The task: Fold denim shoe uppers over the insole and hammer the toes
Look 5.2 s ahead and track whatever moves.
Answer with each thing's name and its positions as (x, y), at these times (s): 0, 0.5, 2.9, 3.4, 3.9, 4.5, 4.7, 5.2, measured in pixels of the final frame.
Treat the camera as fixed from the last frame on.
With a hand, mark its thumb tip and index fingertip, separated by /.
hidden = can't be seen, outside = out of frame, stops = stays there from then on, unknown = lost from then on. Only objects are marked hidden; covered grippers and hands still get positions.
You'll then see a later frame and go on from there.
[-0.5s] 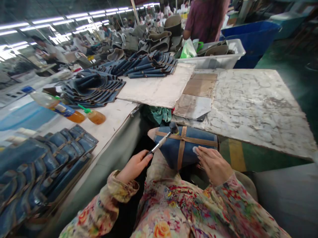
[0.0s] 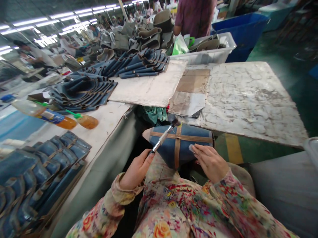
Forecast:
hammer with black grip: (159, 143) (161, 148) (106, 129) stops
left hand: (153, 156)/(155, 158) (152, 159)/(153, 160) (112, 90)/(106, 71) (163, 122)/(165, 119) (166, 126)/(167, 129) (155, 103)/(158, 98) (146, 83)/(147, 74) (148, 67)/(149, 62)

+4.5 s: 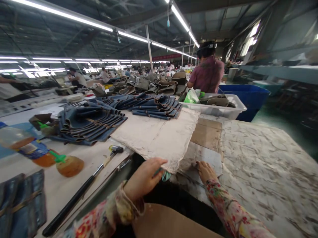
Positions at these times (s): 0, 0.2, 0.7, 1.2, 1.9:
stack of blue denim shoe uppers: (157, 108) (157, 108) (159, 109) (159, 110) (179, 141)
left hand: (163, 172)/(168, 163) (157, 133)/(160, 123) (161, 112)/(164, 108) (161, 118)/(161, 118) (177, 169)/(181, 160)
right hand: (201, 170)/(196, 163) (200, 171)/(196, 165) (201, 171)/(196, 164) (201, 170)/(196, 164) (211, 184)/(205, 180)

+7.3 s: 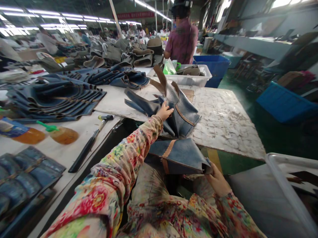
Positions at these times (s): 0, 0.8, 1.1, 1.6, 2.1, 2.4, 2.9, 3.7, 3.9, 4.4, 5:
left hand: (175, 108)/(171, 101) (176, 159)/(178, 147) (175, 160)/(183, 153) (175, 163)/(183, 156) (190, 164)/(194, 156) (203, 166)/(203, 157) (195, 165)/(196, 158) (172, 161)/(175, 155) (172, 163)/(175, 155) (166, 166)/(169, 156) (169, 164)/(171, 157)
right hand: (205, 170)/(204, 159) (199, 146)/(197, 147) (207, 161)/(205, 158) (207, 167)/(205, 165) (206, 161)/(203, 158) (209, 159)/(204, 155) (207, 166)/(203, 156) (181, 163)/(177, 157) (178, 161)/(175, 156) (179, 161)/(174, 156) (178, 160)/(172, 157)

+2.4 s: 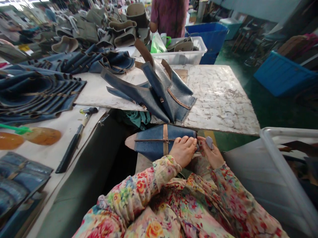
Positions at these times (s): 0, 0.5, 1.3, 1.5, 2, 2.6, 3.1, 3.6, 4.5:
left hand: (197, 149)/(197, 140) (189, 150)/(190, 142) (165, 149)/(168, 142) (165, 150)/(168, 142) (160, 154)/(161, 144) (162, 151)/(164, 145) (163, 150)/(165, 143) (157, 149)/(159, 142) (136, 149)/(136, 142)
right hand: (203, 142)/(198, 138) (201, 149)/(197, 140) (174, 149)/(170, 143) (171, 148)/(168, 143) (172, 148)/(167, 143) (171, 147)/(165, 144) (169, 144)/(164, 142) (170, 142)/(164, 139) (141, 144)/(138, 144)

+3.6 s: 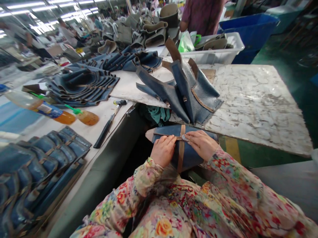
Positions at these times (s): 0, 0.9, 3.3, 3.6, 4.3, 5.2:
hammer with black grip: (110, 121) (110, 121) (165, 145) (170, 146) (181, 149) (160, 151)
left hand: (175, 145)/(177, 139) (155, 142)/(156, 135) (158, 161)/(159, 162) unknown
right hand: (189, 141)/(183, 137) (160, 138)/(157, 137) (207, 157)/(201, 149) (207, 159)/(202, 150) (209, 162)/(203, 152) (209, 165)/(203, 153)

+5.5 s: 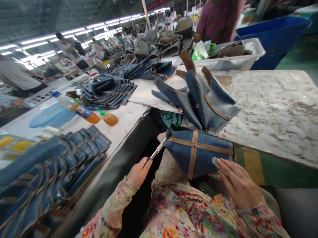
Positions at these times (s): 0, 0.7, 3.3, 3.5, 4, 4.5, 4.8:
hammer with black grip: (156, 152) (124, 122) (123, 127) stops
blue denim shoe upper with tan strip: hidden hidden (221, 91) (263, 72) hidden (224, 68) (178, 126)
left hand: (151, 161)/(152, 165) (121, 131)/(120, 126) (217, 102)/(217, 105) (259, 62)/(250, 65) unknown
right hand: (222, 174)/(216, 160) (234, 160)/(235, 149) unknown

